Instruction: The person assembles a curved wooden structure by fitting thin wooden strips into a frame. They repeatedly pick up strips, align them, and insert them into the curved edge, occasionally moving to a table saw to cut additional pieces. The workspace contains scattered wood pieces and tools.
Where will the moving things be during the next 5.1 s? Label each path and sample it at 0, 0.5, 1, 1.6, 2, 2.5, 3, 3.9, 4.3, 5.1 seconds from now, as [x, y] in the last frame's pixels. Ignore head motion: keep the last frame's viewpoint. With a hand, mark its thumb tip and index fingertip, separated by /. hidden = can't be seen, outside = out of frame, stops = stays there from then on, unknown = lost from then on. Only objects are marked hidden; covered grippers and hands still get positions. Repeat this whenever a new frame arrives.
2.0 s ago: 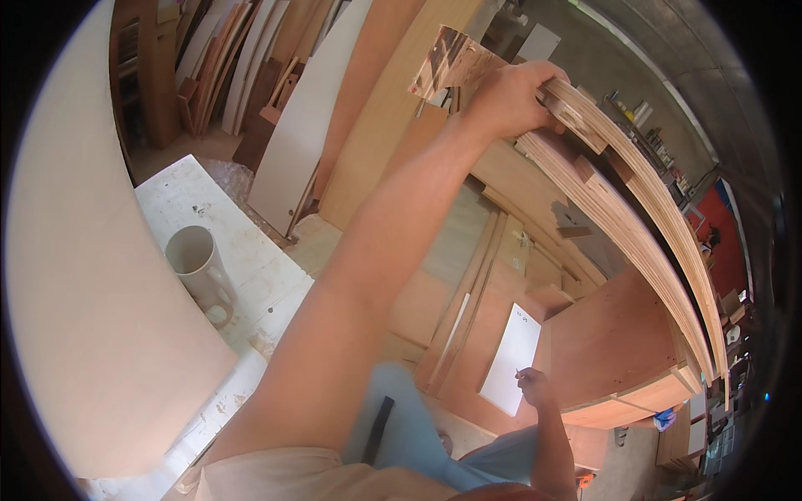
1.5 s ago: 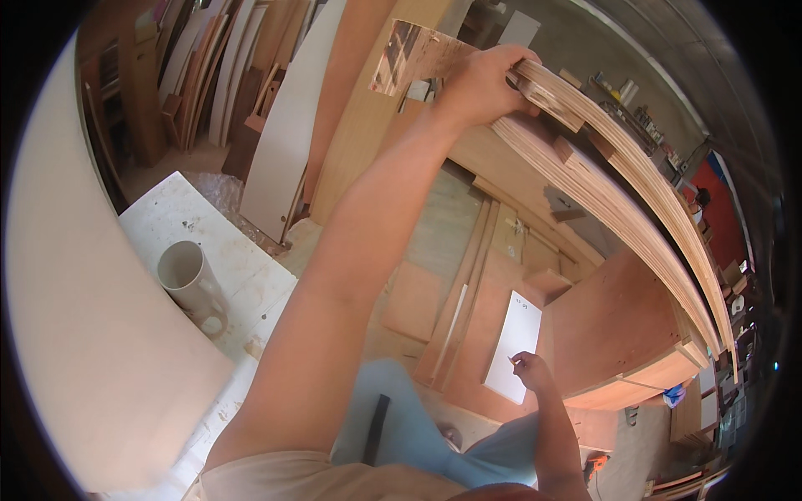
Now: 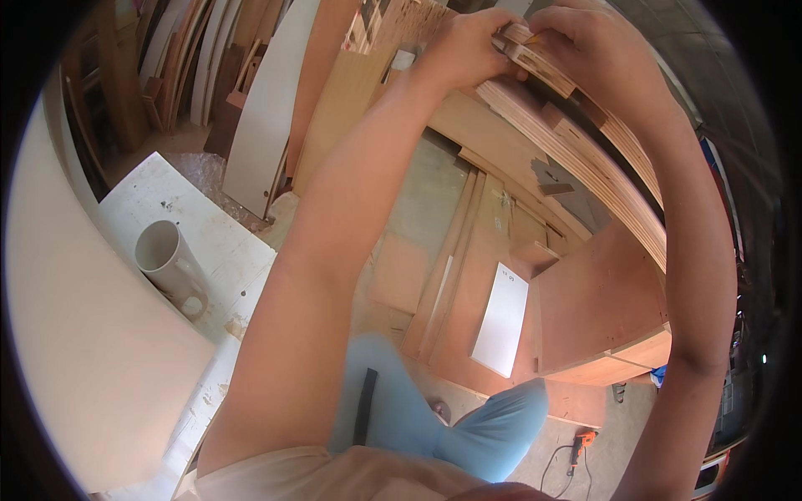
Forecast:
small white-faced plywood block: [541, 70] [539, 71] [529, 79] [526, 78] [517, 76] [522, 76] [513, 74] [509, 76] [496, 71] [509, 69]
yellow pencil: [526, 40] [537, 37] [542, 42] [552, 32] [540, 34] [525, 38] [521, 42] [558, 32] [560, 54] [561, 101]
left hand: [525, 74]/[521, 32] [524, 73]/[518, 31] [506, 53]/[516, 30] [515, 61]/[518, 31] [507, 53]/[513, 30] [512, 58]/[515, 29] [515, 62]/[514, 29] [511, 72]/[514, 32] [515, 75]/[513, 32] [503, 64]/[506, 27]
right hand: [550, 43]/[552, 34] [556, 38]/[554, 32] [563, 42]/[553, 38] [569, 32]/[566, 27] [544, 46]/[522, 38] [546, 36]/[540, 33] [546, 42]/[512, 31] [580, 39]/[571, 40] [539, 53]/[532, 52] [589, 118]/[590, 110]

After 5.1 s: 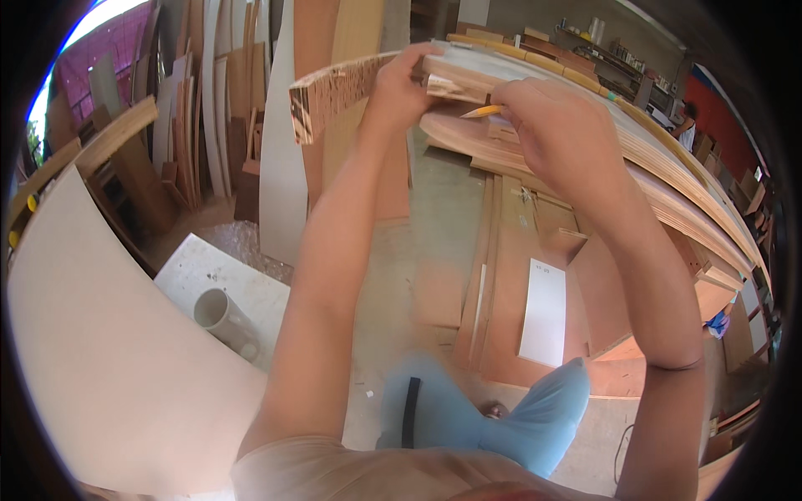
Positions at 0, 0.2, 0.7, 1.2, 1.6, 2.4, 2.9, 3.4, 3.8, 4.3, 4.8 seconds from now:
small white-faced plywood block: [456, 89] [478, 82] [473, 84] [432, 91] [406, 95] [468, 51] [464, 53] [451, 52] [441, 50] [447, 118] [445, 125]
yellow pencil: [482, 111] [489, 145] [538, 97] [574, 63] [578, 60] [531, 46] [520, 42] [518, 43] [516, 43] [523, 115] [511, 115]
left hand: [449, 86]/[438, 51] [468, 86]/[457, 49] [466, 88]/[452, 51] [430, 90]/[429, 58] [415, 93]/[399, 67] [442, 60]/[457, 40] [435, 62]/[445, 36] [437, 76]/[442, 33] [435, 71]/[429, 38] [420, 127]/[399, 103] [405, 109]/[395, 135]
right hand: [514, 114]/[512, 107] [506, 141]/[505, 133] [572, 138]/[553, 112] [585, 66]/[578, 58] [584, 70]/[576, 66] [533, 54]/[533, 47] [503, 59]/[509, 60] [504, 58]/[500, 58] [499, 62]/[496, 61] [505, 114]/[488, 85] [502, 119]/[506, 110]

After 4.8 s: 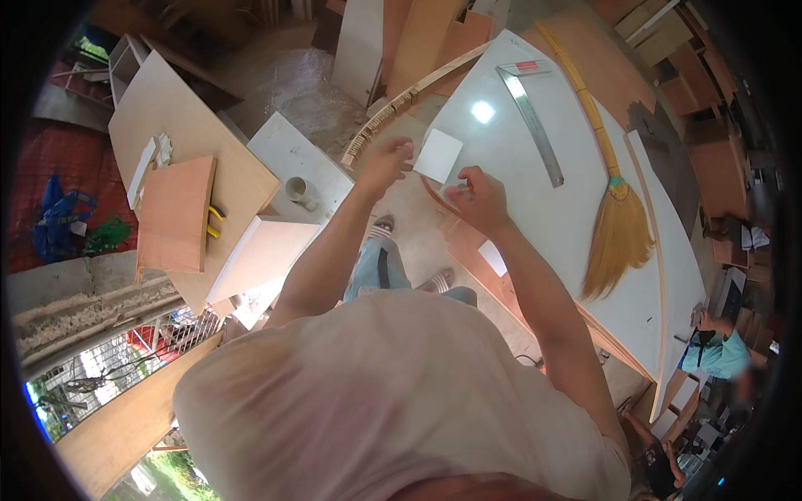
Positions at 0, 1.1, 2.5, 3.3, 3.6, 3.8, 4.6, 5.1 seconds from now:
small white-faced plywood block: [437, 155] [476, 199] [490, 190] [466, 177] [495, 194] [496, 199] stops
yellow pencil: [460, 187] [526, 248] [557, 230] [556, 219] [570, 241] [535, 230] [535, 218] [526, 220]
left hand: [412, 148]/[410, 144] [506, 181]/[513, 171] [484, 213]/[494, 181] [455, 197]/[474, 168] [474, 202]/[505, 187] [478, 206]/[505, 188] [481, 209]/[501, 195] [480, 208]/[503, 197]
right hand: [451, 189]/[462, 180] [522, 245]/[515, 251] [554, 231]/[556, 224] [555, 227]/[556, 219] [564, 240]/[568, 235] [534, 232]/[536, 226] [533, 228]/[536, 219] [526, 225]/[528, 219]

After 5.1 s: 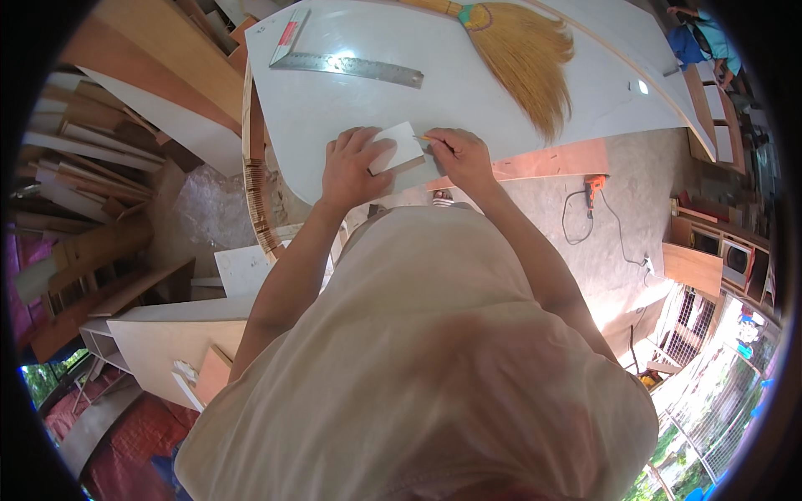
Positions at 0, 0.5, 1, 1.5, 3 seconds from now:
yellow pencil: [429, 138] [428, 127] [422, 128] [420, 142] [509, 252]
right hand: [433, 142]/[430, 134] [434, 130]/[429, 123] [434, 130]/[428, 125] [433, 144]/[428, 136] [512, 250]/[512, 246]

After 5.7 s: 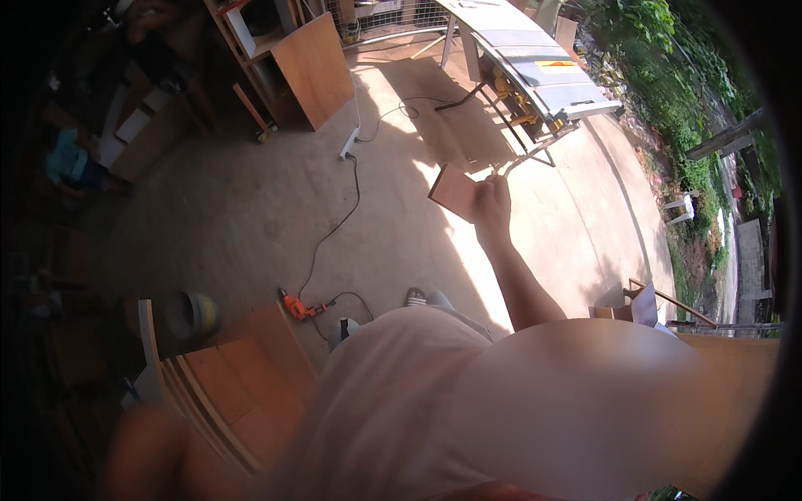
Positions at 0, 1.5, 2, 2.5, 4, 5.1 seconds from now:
small white-faced plywood block: [455, 192] [398, 23] [462, 11] hidden [466, 15] [483, 22]
left hand: outside [403, 23]/[401, 30] [465, 14]/[465, 9] [475, 17]/[475, 18] outside/[480, 8] [475, 31]/[491, 27]
right hand: [486, 185]/[479, 189] [466, 22]/[466, 24] [464, 83]/[461, 86] [427, 63]/[426, 70] [423, 52]/[425, 58] [354, 167]/[354, 172]

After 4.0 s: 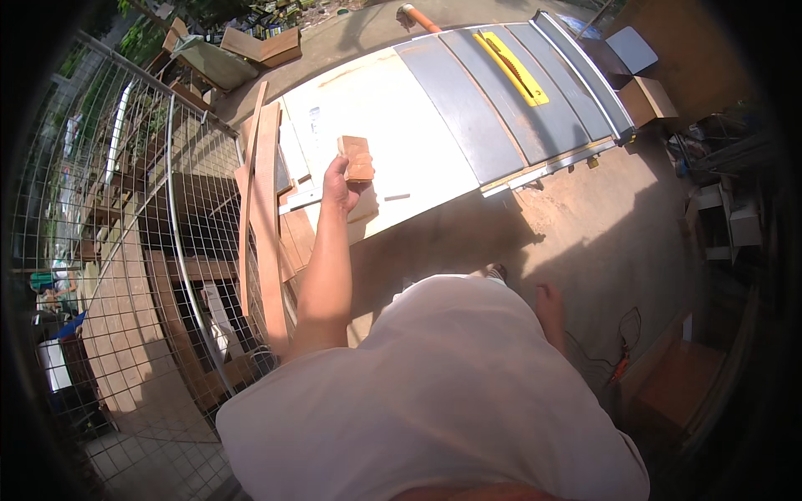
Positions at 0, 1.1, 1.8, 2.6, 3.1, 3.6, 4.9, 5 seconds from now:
small white-faced plywood block: [395, 185] [433, 156] [580, 126] [576, 128] [595, 112] [614, 113] [648, 132] [652, 134]
narrow white-faced plywood offcut: [356, 159] [372, 164] stops
left hand: [344, 157]/[358, 149] [427, 176]/[407, 140] [571, 146]/[554, 111] [567, 150]/[549, 129] [570, 117]/[580, 122] [583, 115]/[600, 121] [623, 114]/[632, 135] [628, 116]/[636, 136]
right hand: [542, 289]/[540, 285] [597, 345]/[596, 343] [635, 290]/[632, 286] [662, 226]/[658, 224] [646, 246]/[642, 244] [652, 238]/[648, 235] [662, 239]/[657, 236] [662, 240]/[658, 237]

